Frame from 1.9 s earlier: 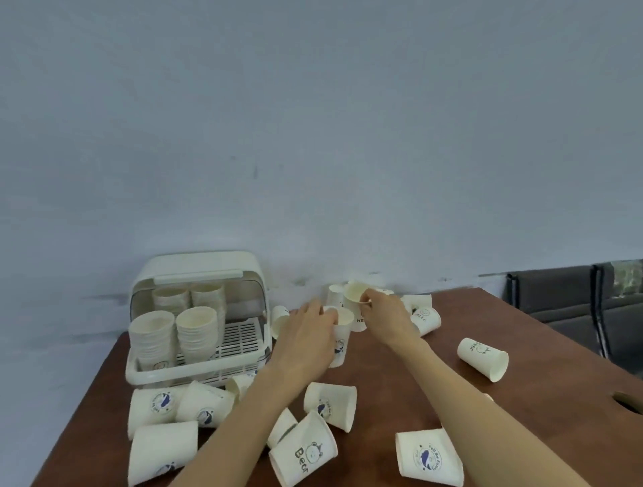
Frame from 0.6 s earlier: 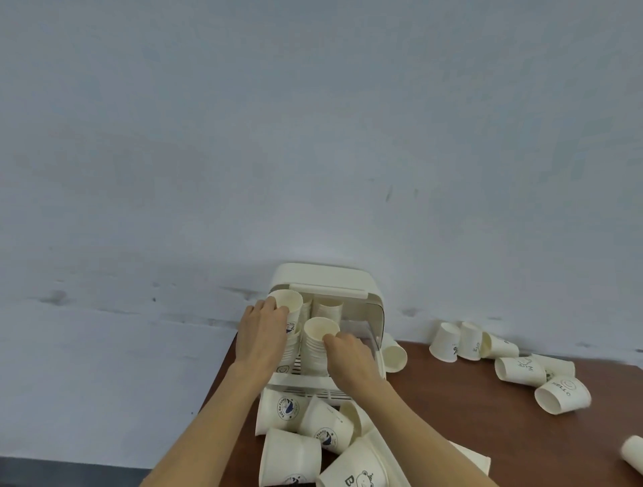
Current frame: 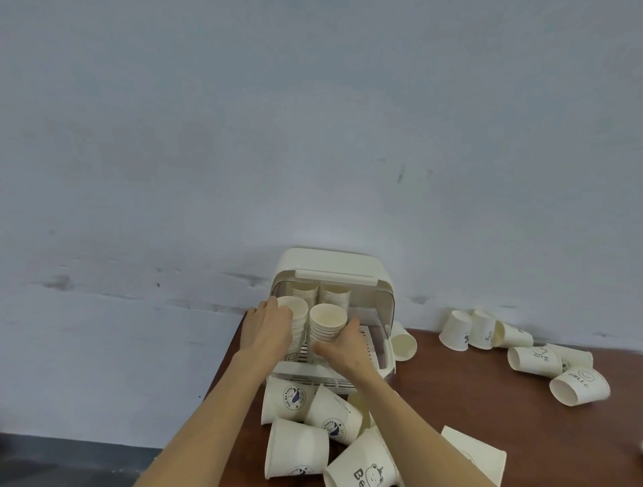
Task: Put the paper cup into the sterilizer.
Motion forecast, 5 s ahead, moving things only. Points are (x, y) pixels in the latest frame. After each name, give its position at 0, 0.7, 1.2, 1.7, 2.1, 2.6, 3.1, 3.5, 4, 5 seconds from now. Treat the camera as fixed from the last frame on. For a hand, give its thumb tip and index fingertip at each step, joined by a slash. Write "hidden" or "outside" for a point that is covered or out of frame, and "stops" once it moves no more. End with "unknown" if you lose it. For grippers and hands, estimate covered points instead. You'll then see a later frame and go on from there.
stack of white paper cups: (294, 327) (295, 318) (300, 322) (308, 323) (340, 323) (370, 327) stops
stack of white paper cups: (325, 331) (362, 324) (363, 309) (364, 314) (364, 312) (368, 298) stops
left hand: (278, 320)/(285, 316) (310, 332)/(274, 300) (312, 339)/(282, 301) (321, 337)/(290, 297) (352, 334)/(324, 298) (383, 342)/(356, 303) (384, 353)/(350, 299) (391, 365)/(380, 327) (564, 431)/(542, 379) outside
right hand: (311, 349)/(343, 321) (354, 328)/(376, 319) (355, 318)/(375, 313) (353, 339)/(367, 334) (368, 339)/(367, 339) (406, 345)/(404, 342) (414, 363)/(417, 352) (446, 385)/(442, 378) (609, 443)/(602, 433) outside

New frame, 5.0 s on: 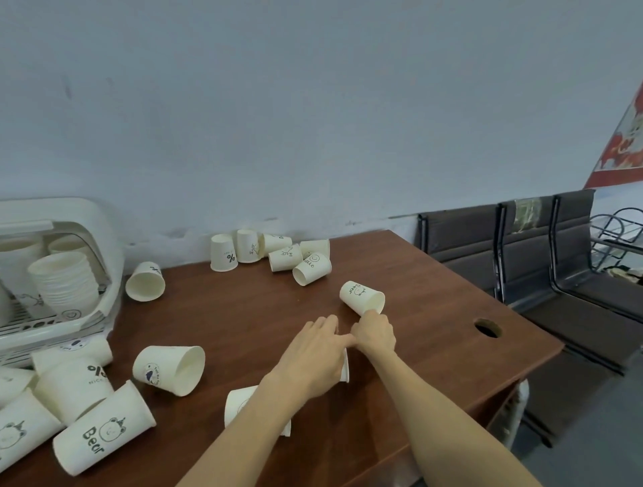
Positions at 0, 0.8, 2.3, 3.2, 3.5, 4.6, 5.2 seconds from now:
white paper cup: (343, 365) (324, 358) outside outside outside stops
white paper cup with black drawing: (362, 299) (349, 292) (3, 295) (22, 312) (13, 313) stops
left hand: (338, 342)/(360, 330) (318, 342)/(327, 334) outside outside outside (129, 349)/(139, 320) (264, 290)/(268, 278)
right hand: (362, 326)/(364, 324) (360, 308)/(360, 296) outside (20, 318)/(17, 311) (15, 320)/(14, 306) (190, 315)/(188, 294) (307, 286)/(309, 279)

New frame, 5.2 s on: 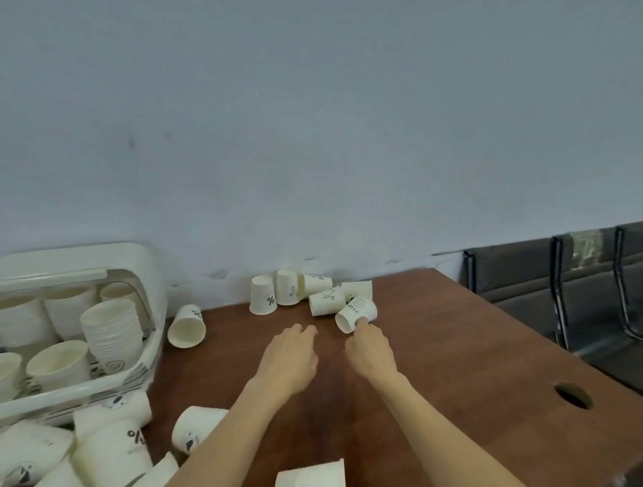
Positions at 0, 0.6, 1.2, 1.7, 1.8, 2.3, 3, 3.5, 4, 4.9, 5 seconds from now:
white paper cup with small black print: (327, 301) (332, 295) (303, 301) (290, 313) (274, 318) (160, 338) outside outside outside outside outside
smiley HELLO paper cup: (356, 314) (349, 313) (350, 314) (334, 311) (321, 310) (197, 330) (15, 340) (23, 326) (41, 355) (40, 363) (32, 366)
left hand: (312, 344)/(315, 329) (327, 301)/(331, 290) (324, 295)/(328, 293) (272, 298)/(283, 287) (255, 299)/(267, 291) (133, 323)/(135, 320) outside outside outside outside outside
right hand: (357, 338)/(358, 330) (352, 303)/(365, 304) (369, 310)/(370, 307) (351, 298)/(345, 299) (340, 297)/(332, 298) (215, 313)/(211, 319) (35, 325)/(44, 338) (53, 347)/(33, 350) (67, 368)/(51, 372) (70, 385)/(65, 370) (59, 381)/(55, 357)

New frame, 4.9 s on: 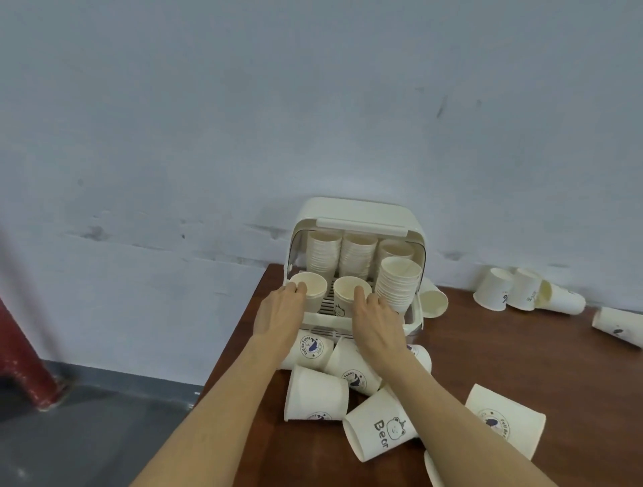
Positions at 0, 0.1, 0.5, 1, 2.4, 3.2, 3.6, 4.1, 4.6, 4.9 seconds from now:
Bear paper cup: (381, 425) (381, 425) (381, 425) (381, 425) (394, 404) (359, 314) (316, 294) (307, 256) (311, 285) (308, 286)
Bear paper cup: (434, 469) (434, 469) (434, 469) (434, 469) (459, 463) (405, 296) (357, 271) (350, 294) stops
left hand: (287, 301)/(300, 281) (287, 303)/(299, 281) (299, 335)/(303, 313) (356, 404)/(360, 367) (395, 414)/(400, 394) (355, 320)/(352, 318) (315, 287)/(309, 282) (301, 265)/(299, 258) (298, 290)/(305, 286) (309, 299)/(313, 291)
right hand: (368, 320)/(363, 306) (367, 315)/(361, 293) (371, 342)/(363, 328) (424, 435)/(411, 369) (498, 459)/(490, 451) (418, 299)/(411, 311) (372, 278)/(368, 285) (367, 314)/(361, 307) (366, 339)/(360, 327) (364, 312)/(357, 289)

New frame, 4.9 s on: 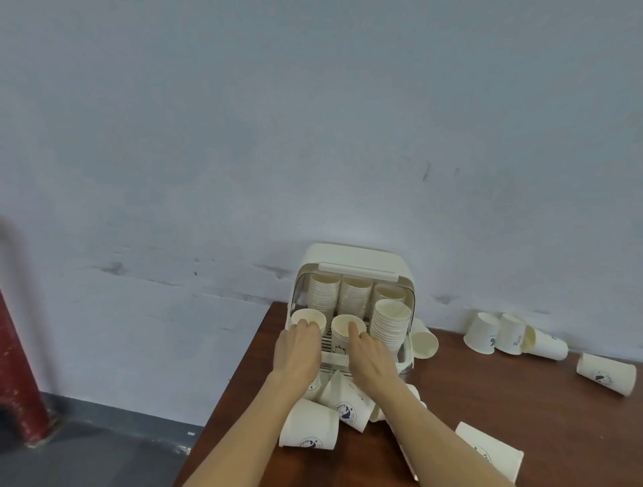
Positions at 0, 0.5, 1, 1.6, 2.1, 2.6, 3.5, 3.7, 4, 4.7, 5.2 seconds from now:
paper cup with blue whale logo: (310, 426) (310, 426) (310, 426) (310, 399) (320, 386) (310, 338) (307, 296) (313, 290) (312, 314) (308, 324) (308, 324)
paper cup with percent sign: (416, 448) (416, 448) (416, 448) (421, 456) (427, 441) (381, 339) (348, 331) stops
left hand: (309, 336)/(313, 329) (305, 364)/(300, 362) (308, 391)/(300, 382) (329, 390)/(324, 374) (336, 376)/(336, 363) (331, 341)/(332, 348) (304, 300)/(307, 306) (302, 315)/(306, 317) (300, 322)/(307, 318) (360, 355)/(359, 335) (475, 402)/(470, 372)
right hand: (359, 350)/(353, 328) (394, 368)/(385, 360) (414, 396)/(409, 388) (420, 410)/(419, 402) (432, 405)/(428, 407) (394, 332)/(387, 333) (361, 344)/(354, 335) (360, 345)/(354, 337) (361, 346)/(354, 337) (411, 365)/(403, 345) (539, 411)/(525, 389)

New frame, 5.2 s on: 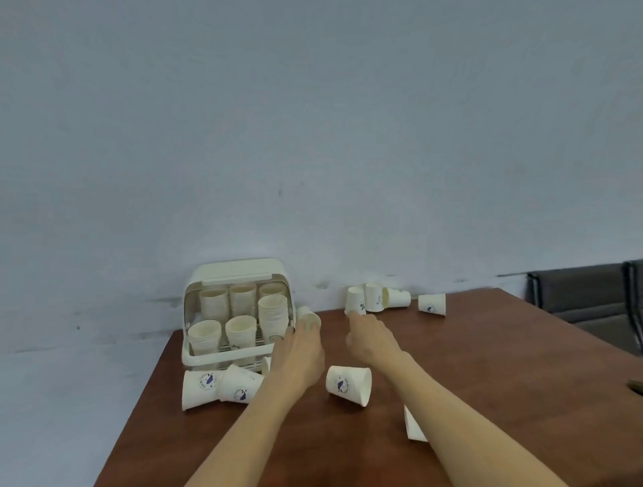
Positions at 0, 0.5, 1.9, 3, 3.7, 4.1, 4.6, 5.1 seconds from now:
paper cup with percent sign: (356, 300) (356, 300) (362, 314) (352, 310) (306, 307) (243, 316) (190, 306) (202, 310)
paper cup with cartoon drawing: (374, 296) (374, 296) (383, 305) (383, 312) (333, 306) (272, 310) (241, 320) (245, 326)
left hand: (316, 340)/(315, 323) (358, 323)/(355, 313) (354, 296)/(354, 297) (351, 294)/(349, 297) (299, 292)/(300, 299) (235, 298)/(236, 305) (183, 307)/(186, 317) (195, 313)/(197, 316)
right hand: (356, 332)/(351, 323) (403, 318)/(401, 314) (398, 302)/(394, 302) (389, 303)/(386, 304) (342, 295)/(341, 302) (280, 296)/(278, 303) (254, 319)/(251, 322) (261, 336)/(251, 332)

